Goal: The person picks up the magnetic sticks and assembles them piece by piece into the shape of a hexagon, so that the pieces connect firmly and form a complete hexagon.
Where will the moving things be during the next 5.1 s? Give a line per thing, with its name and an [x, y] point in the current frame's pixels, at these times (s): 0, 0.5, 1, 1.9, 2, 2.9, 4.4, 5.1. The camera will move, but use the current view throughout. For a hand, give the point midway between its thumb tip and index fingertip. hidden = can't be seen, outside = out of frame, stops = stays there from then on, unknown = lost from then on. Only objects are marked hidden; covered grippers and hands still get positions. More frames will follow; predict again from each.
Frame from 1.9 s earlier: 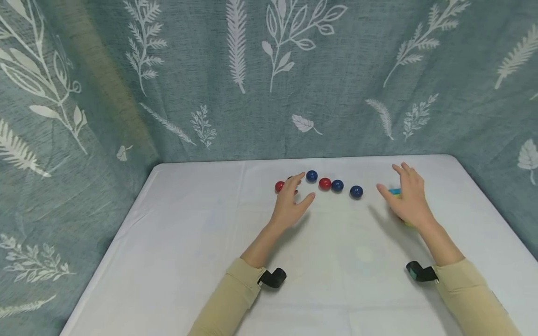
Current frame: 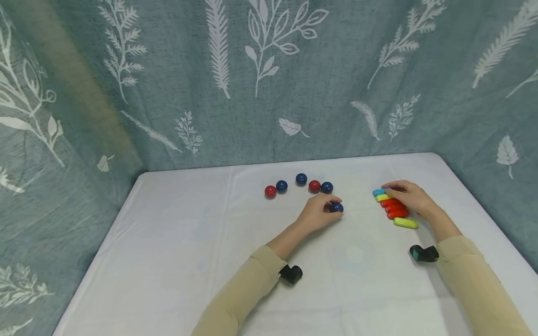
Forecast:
dark blue magnetic ball: [337, 208] [314, 224] [286, 237] [270, 245] [270, 246] [269, 248] [266, 253] [266, 253]
light blue magnetic stick: [380, 192] [380, 192] [376, 193] [368, 193] [364, 193] [316, 225] [276, 251] [278, 250]
left hand: [329, 206] [307, 222] [280, 235] [264, 243] [264, 244] [263, 246] [260, 251] [259, 252]

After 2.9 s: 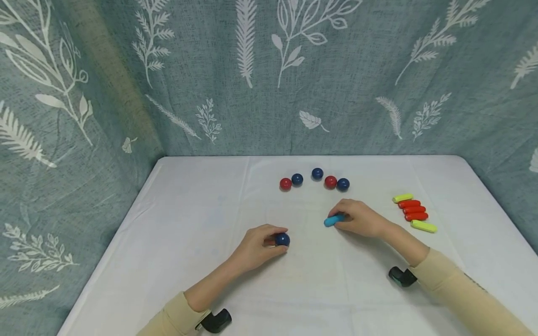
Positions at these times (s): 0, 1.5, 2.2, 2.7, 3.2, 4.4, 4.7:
light blue magnetic stick: [334, 220] [296, 242] [297, 240] [296, 240] [296, 241] [298, 238] [302, 237]
dark blue magnetic ball: [343, 185] [343, 185] [344, 190] [329, 214] [317, 230] [313, 234] [314, 233]
left hand: [276, 238] [274, 243] [273, 243] [273, 244] [273, 244] [296, 232] [304, 231]
right hand: [319, 219] [290, 226] [329, 190] [314, 212] [302, 229] [300, 232] [311, 226]

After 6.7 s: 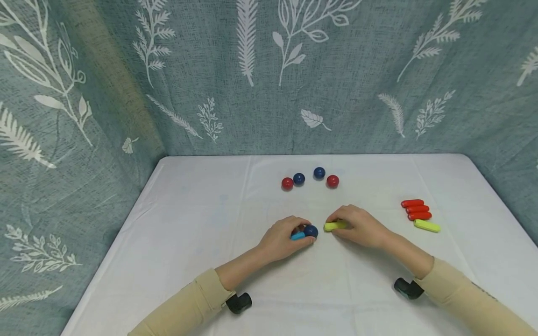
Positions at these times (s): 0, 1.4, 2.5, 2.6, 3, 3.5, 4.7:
dark blue magnetic ball: hidden hidden hidden hidden [257, 242] [258, 245] [244, 246]
light blue magnetic stick: [298, 236] [292, 236] [284, 234] [285, 234] [279, 236] [272, 239] [256, 240]
dark blue magnetic ball: [311, 231] [301, 232] [292, 230] [292, 230] hidden hidden hidden
yellow magnetic stick: [335, 226] [319, 230] [310, 228] [310, 228] [311, 228] [316, 228] [301, 231]
red magnetic ball: [332, 181] [332, 181] [327, 222] [327, 222] [327, 223] [327, 224] [314, 228]
red magnetic stick: [412, 203] [412, 203] [412, 203] [412, 203] [412, 203] [412, 203] [365, 209]
left hand: [300, 231] [299, 231] [291, 229] [291, 229] [304, 224] [317, 221] [304, 225]
right hand: [317, 225] [320, 178] [312, 221] [311, 222] [313, 222] [350, 208] [347, 208]

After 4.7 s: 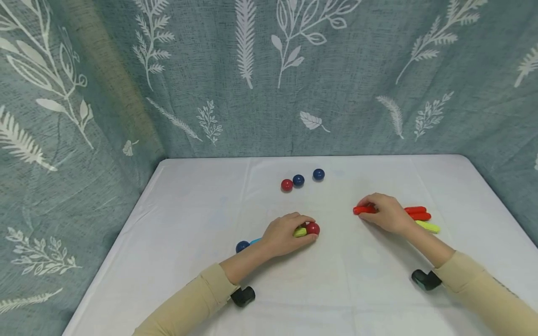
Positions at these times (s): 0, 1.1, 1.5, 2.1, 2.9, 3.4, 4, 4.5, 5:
dark blue magnetic ball: [243, 247] [242, 249] [231, 252] [228, 251] stops
light blue magnetic stick: [256, 242] [255, 243] [249, 245] [245, 245] stops
red magnetic ball: [313, 230] [312, 231] [305, 232] [300, 231] [300, 231] [297, 230] [295, 230] [295, 230] hidden
red magnetic stick: [364, 210] [329, 229] [321, 231] [317, 231] [316, 230] stops
dark blue magnetic ball: [319, 175] [319, 175] [319, 175] [319, 175] [324, 187] [331, 210] [329, 224] stops
right hand: [346, 209] [312, 229] [309, 230] [310, 188] [309, 188] [316, 209] [313, 225] stops

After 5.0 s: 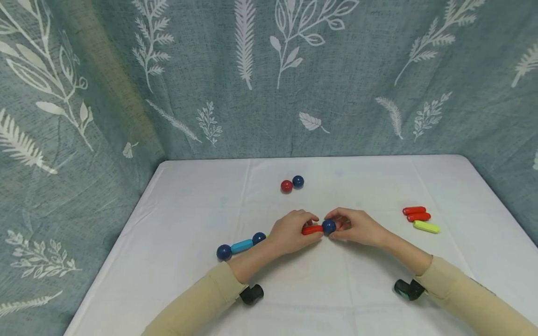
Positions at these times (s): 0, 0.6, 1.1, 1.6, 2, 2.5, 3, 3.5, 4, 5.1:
dark blue magnetic ball: [224, 252] [224, 253] [220, 250] [218, 250] [215, 250] [211, 251] [205, 251] [196, 252] stops
light blue magnetic stick: [241, 246] [242, 247] [237, 245] [235, 244] [233, 244] [229, 245] [224, 246] [215, 248] stops
dark blue magnetic ball: [259, 239] [259, 240] [255, 239] [254, 240] [251, 240] [247, 240] [242, 240] [233, 242] stops
yellow magnetic stick: hidden [273, 237] [268, 236] [266, 237] [263, 237] [260, 237] [256, 238] [250, 240] stops
red magnetic stick: [312, 230] [318, 229] [313, 231] [310, 231] [307, 232] [304, 232] [302, 233] hidden hidden [295, 230]
dark blue magnetic ball: [329, 227] [329, 226] [325, 229] [324, 230] [321, 230] [318, 230] [312, 230] [302, 229] stops
red magnetic stick: [414, 210] [414, 210] [414, 210] [402, 208] [369, 215] [336, 226] [330, 229] [320, 228] stops
dark blue magnetic ball: [298, 181] [298, 181] [298, 181] [298, 181] [298, 181] [298, 181] [298, 181] [298, 181] [298, 181] [338, 217]
right hand: [315, 226] [325, 227] [373, 206] [378, 207] [351, 215] [320, 227] [313, 230] [305, 225] [289, 184] [320, 218]

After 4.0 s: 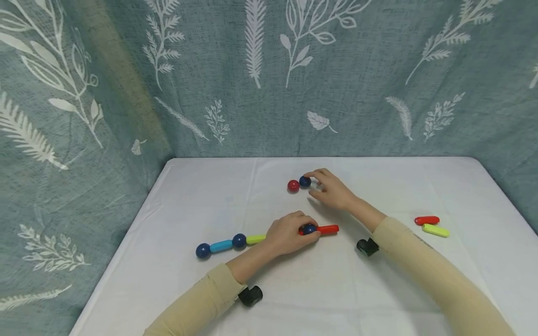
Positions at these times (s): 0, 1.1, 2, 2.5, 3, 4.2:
dark blue magnetic ball: [203, 251] [203, 251] [202, 251] [232, 236] [288, 247] [306, 289]
light blue magnetic stick: [221, 245] [221, 246] [221, 246] [240, 234] [272, 239] hidden
dark blue magnetic ball: [240, 241] [239, 240] [238, 241] [256, 228] [256, 233] [276, 255]
yellow magnetic stick: [256, 239] [256, 239] [253, 238] [273, 225] [273, 226] [287, 242]
red magnetic stick: hidden [301, 230] [298, 233] [306, 216] stops
dark blue magnetic ball: [309, 230] [310, 229] [310, 230] [321, 213] [319, 209] [312, 201]
red magnetic stick: [328, 230] [329, 228] [328, 229] [339, 213] [337, 210] [330, 202]
dark blue magnetic ball: [305, 182] [345, 218] [344, 226] [353, 212] [350, 211] [342, 202]
left hand: [307, 230] [308, 230] [301, 227] [236, 234] [263, 251] [294, 278]
right hand: [296, 184] [327, 218] [314, 229] [324, 213] [323, 212] [315, 204]

